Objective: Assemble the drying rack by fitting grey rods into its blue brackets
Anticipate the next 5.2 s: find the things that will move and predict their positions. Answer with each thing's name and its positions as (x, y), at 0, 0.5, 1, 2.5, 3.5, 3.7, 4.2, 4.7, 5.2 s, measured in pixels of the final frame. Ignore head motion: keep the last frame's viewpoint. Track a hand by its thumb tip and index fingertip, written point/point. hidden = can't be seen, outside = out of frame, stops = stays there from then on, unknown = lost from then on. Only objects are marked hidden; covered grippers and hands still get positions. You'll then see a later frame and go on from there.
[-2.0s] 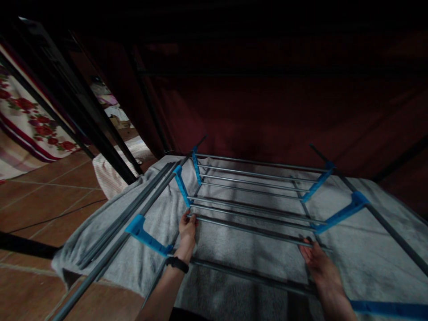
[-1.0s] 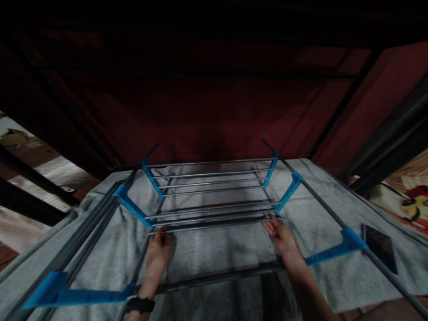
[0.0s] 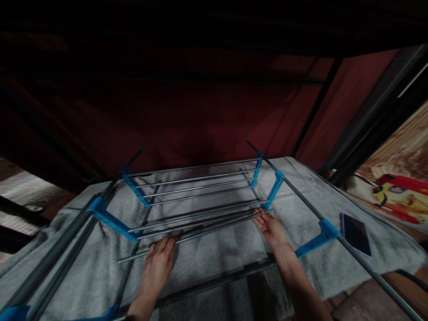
grey metal rod: (197, 235) (195, 239) (192, 233) (206, 220) (208, 219) (206, 218) (197, 217) stops
left hand: (168, 248)/(177, 240) (190, 244)/(195, 238) (187, 237)/(193, 233) (191, 229)/(201, 220) (193, 225)/(204, 216) (192, 224)/(203, 215) (189, 222)/(198, 214) (189, 219)/(197, 213) (189, 217)/(197, 211)
right hand: (259, 211)/(262, 211) (261, 209)/(263, 211) (261, 205)/(261, 206) (264, 206)/(264, 203) (265, 205)/(266, 205) (264, 204)/(265, 204) (261, 198)/(264, 201) (260, 192)/(264, 197) (260, 192)/(264, 195)

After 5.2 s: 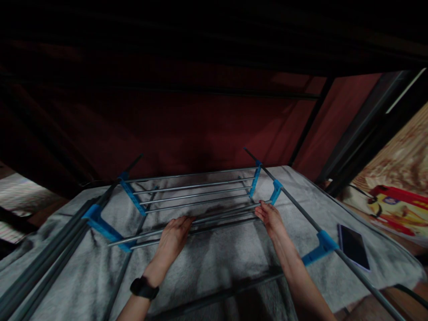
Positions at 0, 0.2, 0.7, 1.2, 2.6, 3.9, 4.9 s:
grey metal rod: (194, 224) (194, 224) (193, 223) (194, 223) (202, 218) (195, 221) (191, 230)
right hand: (259, 201)/(262, 204) (259, 201)/(262, 203) (260, 202)/(263, 204) (261, 203)/(263, 206) (270, 210)/(277, 200) (266, 212)/(275, 199) (270, 211)/(274, 205)

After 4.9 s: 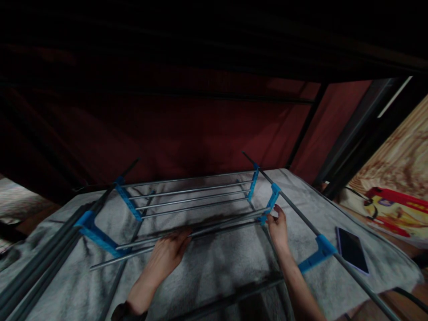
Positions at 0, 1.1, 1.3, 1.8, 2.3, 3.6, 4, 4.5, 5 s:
grey metal rod: (189, 236) (192, 244) (191, 245) (191, 244) (190, 241) (204, 222) (201, 226) stops
left hand: (188, 238)/(192, 231) (186, 249)/(191, 242) (186, 248)/(192, 242) (187, 247)/(192, 241) (187, 244)/(192, 238) (184, 231)/(191, 226) (185, 234)/(192, 224) (69, 258)/(91, 250) (76, 234)/(106, 240)
right hand: (268, 215)/(273, 209) (266, 215)/(269, 212) (266, 214)/(268, 212) (260, 210)/(262, 211) (261, 207)/(263, 208) (240, 220)/(236, 210) (227, 223)/(216, 218) stops

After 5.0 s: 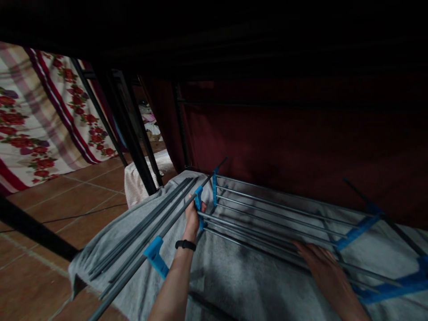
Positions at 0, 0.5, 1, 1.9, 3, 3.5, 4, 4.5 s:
right hand: (309, 258)/(292, 244) (304, 258)/(292, 243) (240, 233)/(227, 221) (205, 216)/(200, 208) (211, 220)/(207, 217) (222, 230)/(217, 227) (320, 255)/(310, 240) (379, 285)/(374, 283)

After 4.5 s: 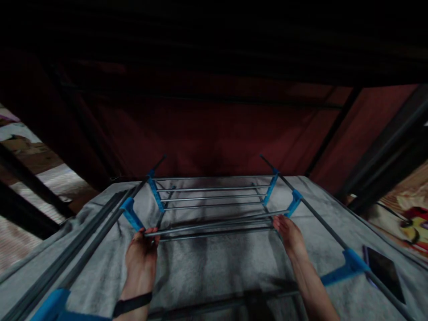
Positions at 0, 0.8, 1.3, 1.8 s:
right hand: (282, 219)/(281, 219) (284, 210)/(283, 210) unknown

